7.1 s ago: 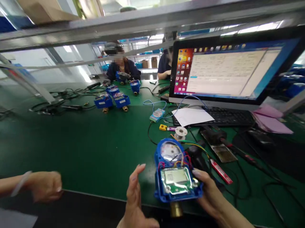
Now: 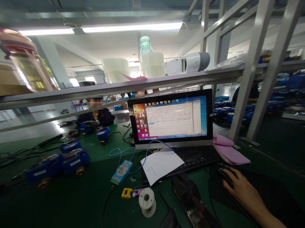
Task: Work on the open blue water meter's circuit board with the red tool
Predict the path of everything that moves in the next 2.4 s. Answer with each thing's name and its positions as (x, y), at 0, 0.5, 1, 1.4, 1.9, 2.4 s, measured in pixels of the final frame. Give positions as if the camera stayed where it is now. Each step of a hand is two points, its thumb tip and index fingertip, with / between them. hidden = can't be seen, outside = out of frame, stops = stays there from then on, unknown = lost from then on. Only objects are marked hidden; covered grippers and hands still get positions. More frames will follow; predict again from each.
black barcode scanner: (170, 220) (170, 220) (170, 220) (170, 220) outside outside
black computer mouse: (226, 175) (227, 176) (226, 181) (223, 189) stops

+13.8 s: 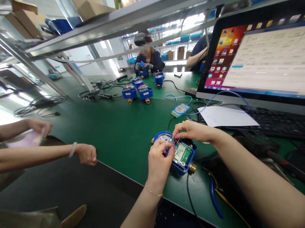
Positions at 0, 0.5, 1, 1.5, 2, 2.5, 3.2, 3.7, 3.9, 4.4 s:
open blue water meter: (176, 152) (177, 151) (182, 144) (183, 151) (182, 156) (183, 160) stops
red lighter: (261, 192) (261, 192) (261, 192) (253, 183) (224, 167) (207, 172) stops
left hand: (172, 148)/(174, 149) (174, 144)/(175, 147) (190, 157)/(180, 143) (180, 167)/(182, 145) (177, 174)/(180, 152) (174, 182)/(182, 158) stops
right hand: (175, 138)/(174, 140) (180, 139)/(177, 140) (222, 131)/(215, 125) (267, 195)/(256, 190) (221, 165)/(212, 166) (200, 155)/(208, 179) (202, 159)/(208, 181) (200, 158)/(207, 179) stops

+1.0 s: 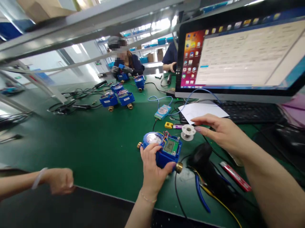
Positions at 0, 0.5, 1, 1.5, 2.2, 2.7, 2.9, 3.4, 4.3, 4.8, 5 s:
open blue water meter: (163, 148) (165, 155) (165, 161) (166, 164) stops
red lighter: (235, 176) (231, 170) (200, 166) (190, 171) stops
left hand: (172, 160)/(161, 147) (165, 172)/(163, 150) (162, 181)/(162, 157) (160, 190)/(164, 164) stops
right hand: (195, 130)/(190, 124) (242, 179)/(234, 175) (197, 164)/(192, 166) (183, 155)/(191, 179) (185, 158)/(191, 180) (183, 158)/(190, 179) (183, 157)/(189, 179) (183, 157)/(189, 178) (186, 159)/(189, 180) stops

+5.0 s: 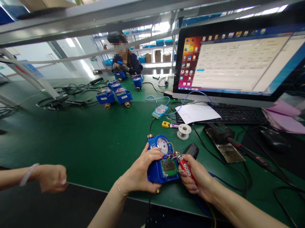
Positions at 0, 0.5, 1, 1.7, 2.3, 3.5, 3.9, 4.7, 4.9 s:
red lighter: (185, 167) (186, 167) (186, 167) (186, 168) (186, 167) (184, 168) (190, 167) (184, 152) (186, 150)
left hand: (158, 185)/(162, 159) (158, 186)/(162, 159) (157, 185)/(162, 159) (157, 185)/(162, 159) (158, 187)/(162, 159) (157, 186)/(162, 159) (160, 195)/(162, 159) (170, 156)/(169, 158) (169, 155)/(168, 157)
right hand: (182, 156)/(184, 174) (183, 155)/(184, 174) (182, 155)/(183, 174) (184, 155)/(184, 175) (183, 155)/(184, 174) (179, 156)/(185, 175) (183, 153)/(191, 174) (177, 153)/(178, 158) (181, 152)/(175, 149)

